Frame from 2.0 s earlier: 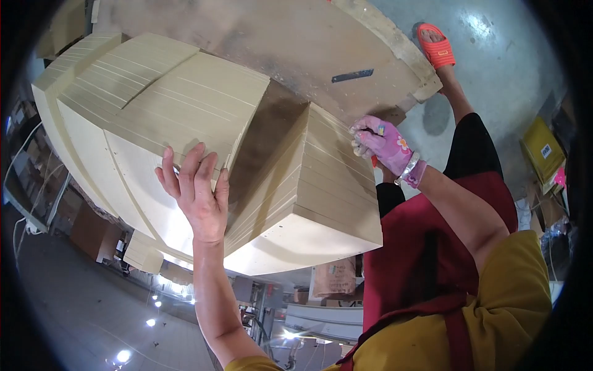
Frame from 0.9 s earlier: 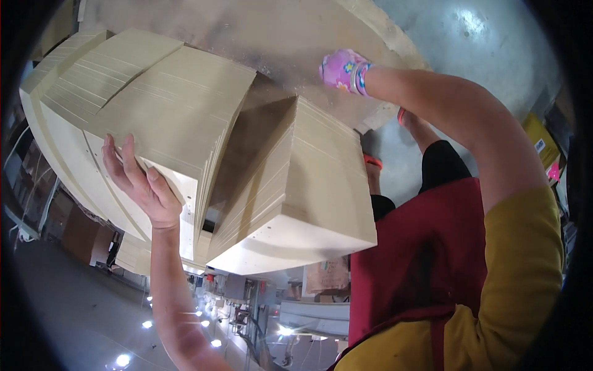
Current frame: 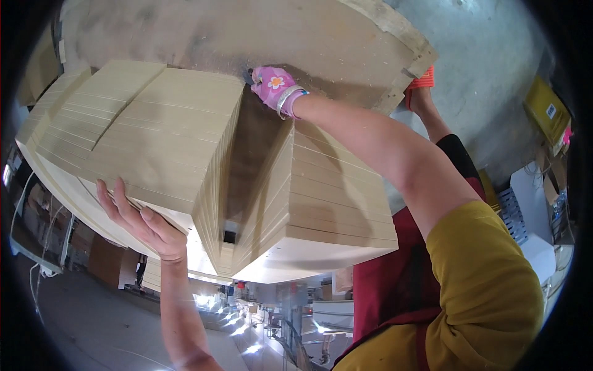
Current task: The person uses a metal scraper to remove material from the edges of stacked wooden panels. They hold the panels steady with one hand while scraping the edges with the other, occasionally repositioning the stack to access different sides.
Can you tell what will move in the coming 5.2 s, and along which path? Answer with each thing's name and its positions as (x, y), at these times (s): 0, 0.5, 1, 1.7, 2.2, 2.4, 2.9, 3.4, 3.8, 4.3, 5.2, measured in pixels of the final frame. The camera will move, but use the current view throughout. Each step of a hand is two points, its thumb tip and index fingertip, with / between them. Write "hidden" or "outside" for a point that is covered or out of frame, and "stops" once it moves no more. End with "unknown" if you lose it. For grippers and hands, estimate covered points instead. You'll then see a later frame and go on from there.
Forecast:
flat metal scraper blade: (249, 78) (249, 73) (256, 71) (246, 91) (256, 89) (210, 147) (232, 139) (189, 210) (197, 200) (244, 117) (247, 101)
right hand: (251, 90)/(256, 79) (253, 82)/(253, 77) (255, 86)/(257, 80) (244, 106)/(248, 99) (247, 97)/(251, 90) (216, 158)/(219, 149) (234, 156)/(230, 145) (207, 218)/(209, 202) (214, 208)/(213, 192) (235, 127)/(239, 121) (240, 108)/(244, 104)

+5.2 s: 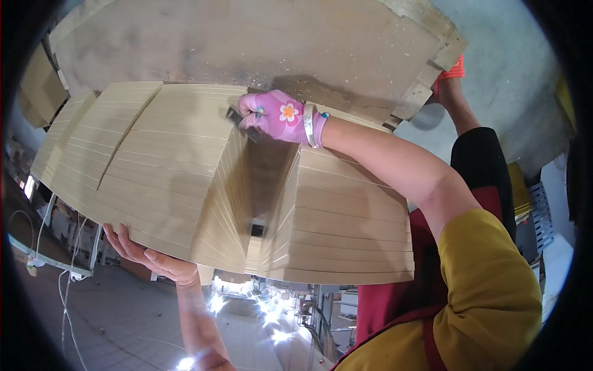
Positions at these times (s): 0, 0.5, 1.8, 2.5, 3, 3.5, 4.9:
flat metal scraper blade: (241, 123) (248, 89) (237, 128) (353, 170) (467, 207) (429, 95) (178, 67)
left hand: (156, 252)/(118, 225) (163, 249)/(119, 228) (156, 250)/(121, 219) (155, 214)/(131, 191) (158, 207)/(132, 193) (181, 219)/(161, 200) (255, 115)/(237, 89)
right hand: (243, 122)/(248, 116) (252, 99)/(255, 89) (238, 135)/(247, 132) (354, 165)/(349, 158) (476, 197)/(470, 188) (421, 83)/(431, 84) (183, 65)/(174, 69)

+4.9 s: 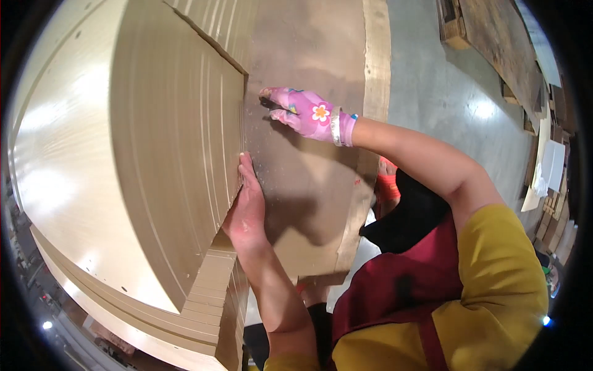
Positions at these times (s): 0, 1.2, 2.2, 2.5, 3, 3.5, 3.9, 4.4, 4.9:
flat metal scraper blade: (270, 104) (299, 15) (292, 10) (309, 40) (317, 22) (280, 15) (274, 17) (271, 13) outside
left hand: (217, 184)/(236, 158) (275, 139)/(258, 132) unknown
right hand: (275, 115)/(265, 95) (291, 8)/(292, 9) (289, 16)/(287, 19) (309, 47)/(309, 52) (311, 29)/(306, 33) (280, 17)/(277, 24) (276, 22)/(272, 25) (275, 16)/(271, 21) (259, 2)/(256, 9)

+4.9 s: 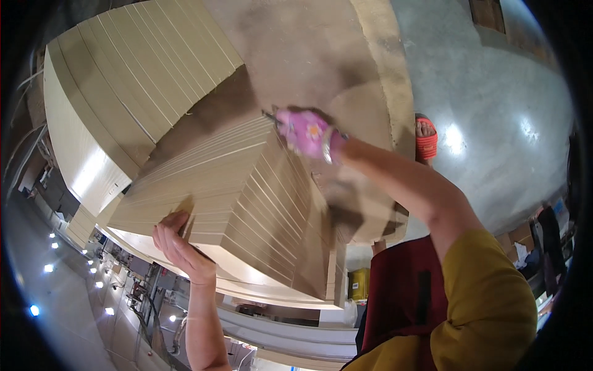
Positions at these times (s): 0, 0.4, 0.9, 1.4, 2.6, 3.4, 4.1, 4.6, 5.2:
flat metal scraper blade: (271, 118) (270, 118) (245, 193) hidden (275, 109) (256, 137) (269, 126) (274, 112) (255, 137)
left hand: (180, 233)/(182, 216) (181, 238)/(187, 219) (180, 236)/(185, 218) (179, 232)/(188, 217) (214, 237)/(177, 220) (212, 240)/(177, 220) (187, 245)/(176, 223) (207, 242)/(177, 223) (189, 249)/(178, 226)
right hand: (282, 126)/(283, 128) (281, 132)/(281, 134) (271, 202)/(265, 196) (240, 246)/(257, 233) (283, 121)/(283, 129) (274, 147)/(272, 146) (280, 140)/(278, 145) (280, 126)/(278, 129) (274, 153)/(270, 150)

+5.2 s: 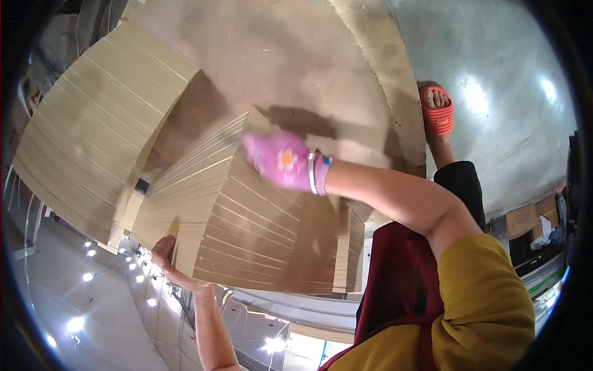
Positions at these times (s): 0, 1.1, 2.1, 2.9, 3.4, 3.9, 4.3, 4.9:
flat metal scraper blade: (233, 141) hidden hidden (208, 192) (194, 233) (190, 261) (204, 199) (205, 197)
left hand: (182, 266)/(173, 243) (200, 247)/(158, 239) (165, 251)/(176, 234) (167, 258)/(176, 236) (171, 256)/(176, 238) (170, 257)/(173, 236) (170, 255)/(176, 236) (196, 248)/(160, 241)
right hand: (256, 154)/(253, 150) (229, 224)/(238, 215) (224, 285)/(216, 271) (232, 209)/(237, 198) (225, 228)/(225, 214) (227, 249)/(217, 227) (237, 212)/(235, 204) (240, 203)/(236, 198)

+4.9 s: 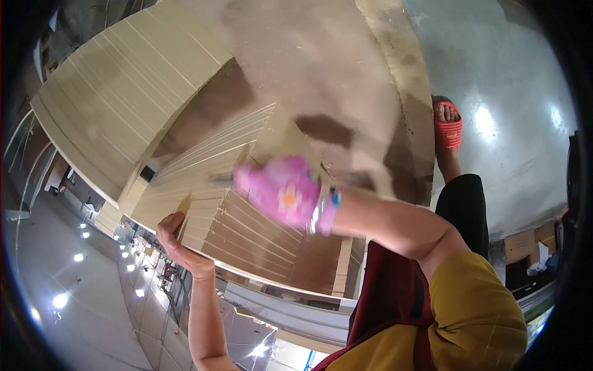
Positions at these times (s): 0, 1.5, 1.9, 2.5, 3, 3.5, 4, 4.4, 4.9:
flat metal scraper blade: (222, 178) hidden hidden hidden hidden (347, 211) (376, 222) (379, 223) (383, 216)
left hand: (204, 228)/(169, 216) (193, 238)/(181, 215) (177, 232)/(185, 214) (175, 221)/(186, 206) (177, 222)/(190, 207) (177, 221)/(188, 205) (182, 223)/(187, 204) (205, 213)/(199, 203) (302, 236)/(296, 203)
right hand: (256, 189)/(253, 184) (273, 146)/(273, 146) (251, 196)/(258, 197) (226, 237)/(234, 228) (217, 266)/(230, 251) (351, 224)/(348, 228) (378, 229)/(377, 233) (380, 230)/(381, 231) (384, 218)/(382, 219)

